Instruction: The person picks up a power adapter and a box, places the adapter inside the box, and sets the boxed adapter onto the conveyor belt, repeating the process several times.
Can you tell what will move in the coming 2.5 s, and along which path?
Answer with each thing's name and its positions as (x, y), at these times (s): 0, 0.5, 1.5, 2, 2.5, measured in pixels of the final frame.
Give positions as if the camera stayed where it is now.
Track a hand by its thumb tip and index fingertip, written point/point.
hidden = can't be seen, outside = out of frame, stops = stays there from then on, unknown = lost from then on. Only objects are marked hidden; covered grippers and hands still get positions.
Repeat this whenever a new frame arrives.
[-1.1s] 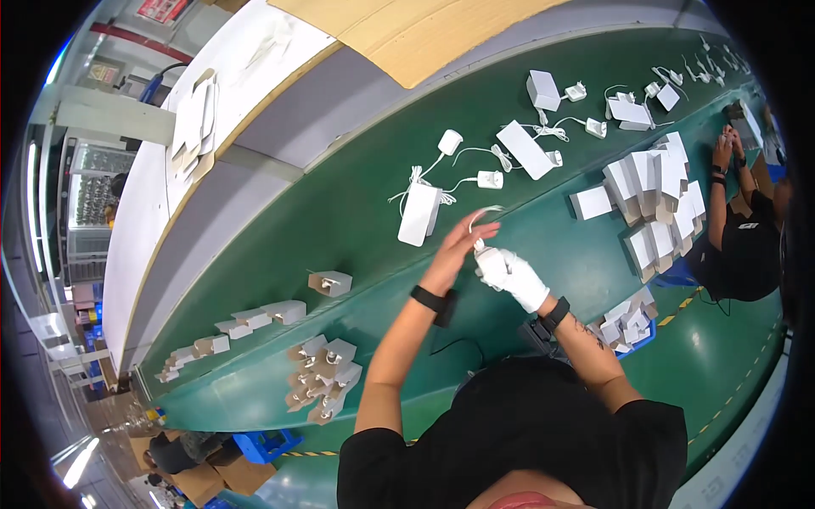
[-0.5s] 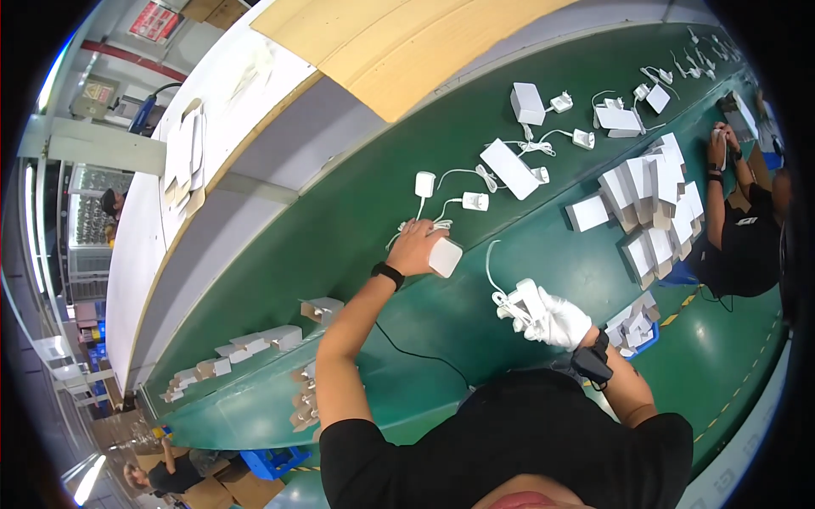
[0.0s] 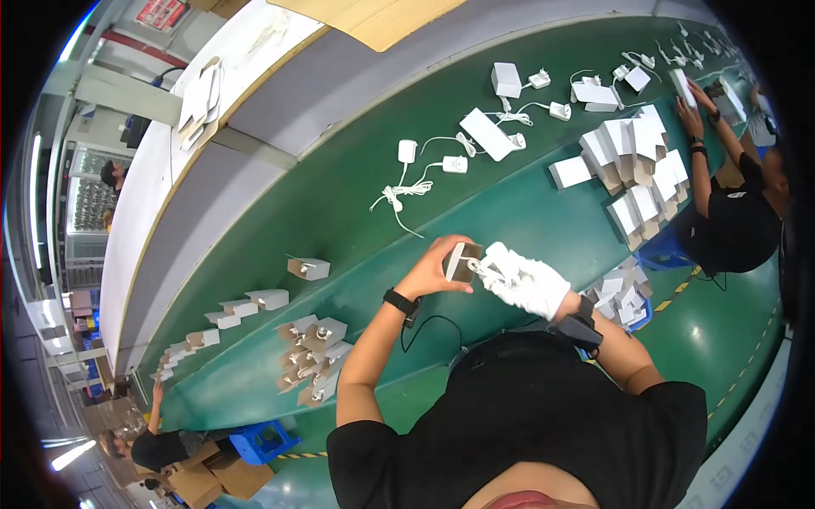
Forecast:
white power adapter with cord: (497, 263) (431, 255) (328, 243) stops
small white cardboard box: (462, 262) (476, 265) (332, 243) stops
white power adapter with cord: (406, 151) (406, 151) (377, 167) (481, 229) (536, 172)
left hand: (470, 291)/(473, 243) (488, 291)/(479, 249) (392, 266)/(390, 259) (460, 198)/(483, 184) (437, 164)/(451, 139)
right hand: (497, 287)/(484, 267) (489, 265)/(481, 255) (384, 179)/(383, 176) (490, 241)/(486, 211) (534, 194)/(527, 187)

